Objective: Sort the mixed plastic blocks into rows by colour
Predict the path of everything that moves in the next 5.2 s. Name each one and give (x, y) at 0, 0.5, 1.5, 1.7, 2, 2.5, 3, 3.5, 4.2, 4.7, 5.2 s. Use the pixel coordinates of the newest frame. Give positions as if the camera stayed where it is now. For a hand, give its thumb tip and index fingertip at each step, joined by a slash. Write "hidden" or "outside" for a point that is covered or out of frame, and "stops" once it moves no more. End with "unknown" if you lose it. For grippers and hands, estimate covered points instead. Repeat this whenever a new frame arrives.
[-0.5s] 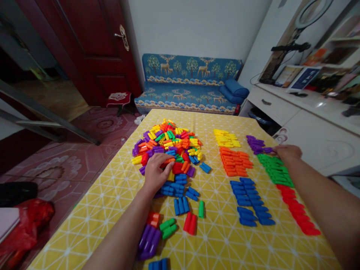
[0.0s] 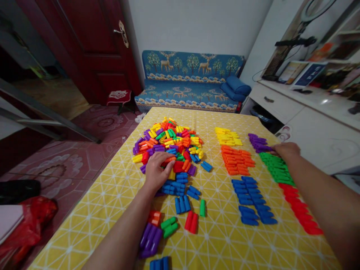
blue plastic block: hidden hidden hidden hidden hidden hidden (182, 160) (191, 164) (193, 164) (205, 167) (247, 184)
left hand: (174, 160)/(175, 157) (174, 160)/(175, 158) (190, 165)/(192, 159) (167, 142)/(168, 139) (151, 141)/(146, 135) (183, 158)/(183, 144) (180, 165)/(182, 157) (192, 164)/(187, 168) (185, 162)/(186, 161) (181, 160)/(183, 157) (181, 159)/(183, 156)

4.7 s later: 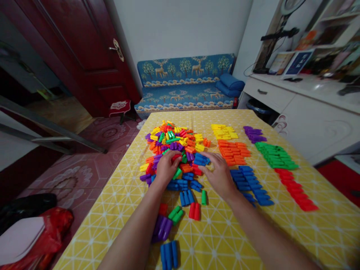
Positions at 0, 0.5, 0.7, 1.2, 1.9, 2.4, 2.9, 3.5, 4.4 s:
blue plastic block: (201, 160) (243, 172) (241, 174) hidden hidden hidden hidden hidden hidden
blue plastic block: hidden hidden hidden hidden (175, 184) (182, 180) (180, 163) (183, 164) (229, 159)
blue plastic block: hidden hidden hidden hidden (192, 168) (193, 167) (194, 167) (197, 168) (202, 175)
left hand: (180, 157)/(182, 154) (180, 156)/(182, 154) (180, 156)/(182, 154) (179, 157)/(181, 154) (177, 157)/(178, 149) (178, 182)/(181, 174) (185, 163)/(186, 157) (186, 168)/(182, 160) (186, 171)/(188, 162)
right hand: (202, 163)/(200, 153) (243, 176)/(240, 166) (242, 177)/(237, 167) (223, 183)/(216, 174) (190, 169)/(189, 164) (192, 167)/(194, 164) (194, 171)/(197, 161) (193, 169)/(192, 159) (233, 161)/(231, 153)

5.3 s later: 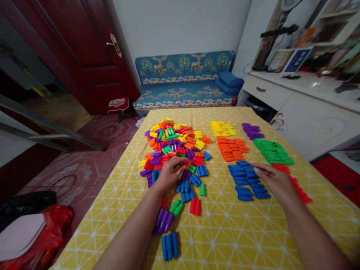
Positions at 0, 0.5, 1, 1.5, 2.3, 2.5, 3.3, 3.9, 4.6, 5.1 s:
blue plastic block: (202, 171) (202, 171) (199, 176) (198, 178) (227, 176) (246, 180) (241, 178) hidden hidden hidden
blue plastic block: hidden hidden hidden hidden hidden hidden (188, 193) (202, 172) (203, 165) (200, 166)
left hand: (185, 167)/(189, 161) (186, 167)/(190, 161) (188, 165)/(192, 158) (197, 167)/(200, 155) (194, 160)/(193, 150) (194, 160)/(193, 149) (194, 160)/(192, 148) (195, 159)/(193, 147) (200, 166)/(203, 159) (196, 163)/(200, 163)
right hand: (254, 168)/(252, 164) (203, 176)/(194, 169) (200, 182)/(194, 172) (200, 182)/(194, 173) (223, 180)/(224, 171) (244, 184)/(244, 174) (203, 199)/(196, 188) (200, 176)/(199, 168) (203, 169)/(204, 159) (200, 168)/(201, 159)

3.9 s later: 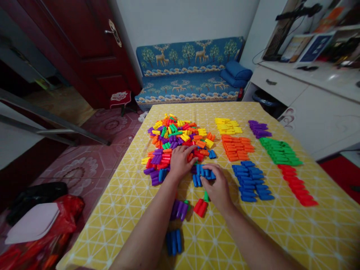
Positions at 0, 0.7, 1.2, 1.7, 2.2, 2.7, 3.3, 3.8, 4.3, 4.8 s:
blue plastic block: (206, 173) (207, 165) (204, 166) (203, 168) (202, 168) (201, 168) (264, 175) (257, 175) (257, 175) (256, 171)
left hand: (198, 158)/(197, 146) (204, 166)/(208, 159) (200, 163)/(204, 163) (199, 159)/(188, 140) (199, 158)/(186, 141) (198, 158)/(190, 141) stops
right hand: (204, 176)/(203, 168) (207, 169)/(209, 158) (204, 168)/(205, 159) (202, 171)/(202, 164) (201, 171)/(201, 164) (200, 172)/(200, 165) (266, 183)/(267, 174) (258, 203)/(255, 197) (256, 202)/(252, 194) (262, 177)/(261, 171)

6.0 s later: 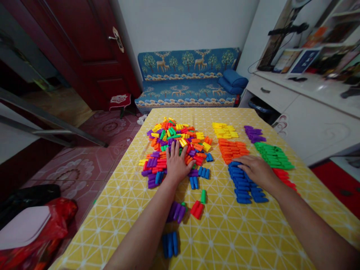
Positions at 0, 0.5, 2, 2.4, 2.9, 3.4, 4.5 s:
blue plastic block: (204, 173) (204, 173) (204, 173) (204, 173) (204, 175) (225, 176) hidden
right hand: (238, 164)/(232, 161) (237, 162)/(230, 158) (237, 162)/(232, 157) (241, 167)/(235, 161) (206, 178)/(199, 168) (221, 179)/(224, 167) (201, 185)/(199, 171)

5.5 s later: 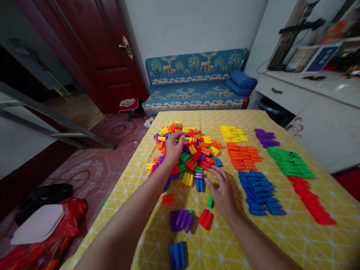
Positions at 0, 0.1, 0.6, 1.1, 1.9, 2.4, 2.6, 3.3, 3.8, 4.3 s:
yellow plastic block: hidden hidden hidden hidden (193, 158) (202, 167) (200, 172) (199, 172) (193, 171) (243, 125)
left hand: (182, 135)/(184, 136) (184, 136)/(185, 133) (180, 124)/(175, 119) unknown
right hand: (208, 178)/(208, 170) (208, 178)/(208, 170) (208, 150)/(213, 143) (198, 139)/(205, 133) (194, 165)/(191, 151) (208, 168)/(202, 166) (206, 168)/(202, 173) (204, 168)/(196, 166) (191, 176)/(193, 164) (239, 128)/(244, 124)

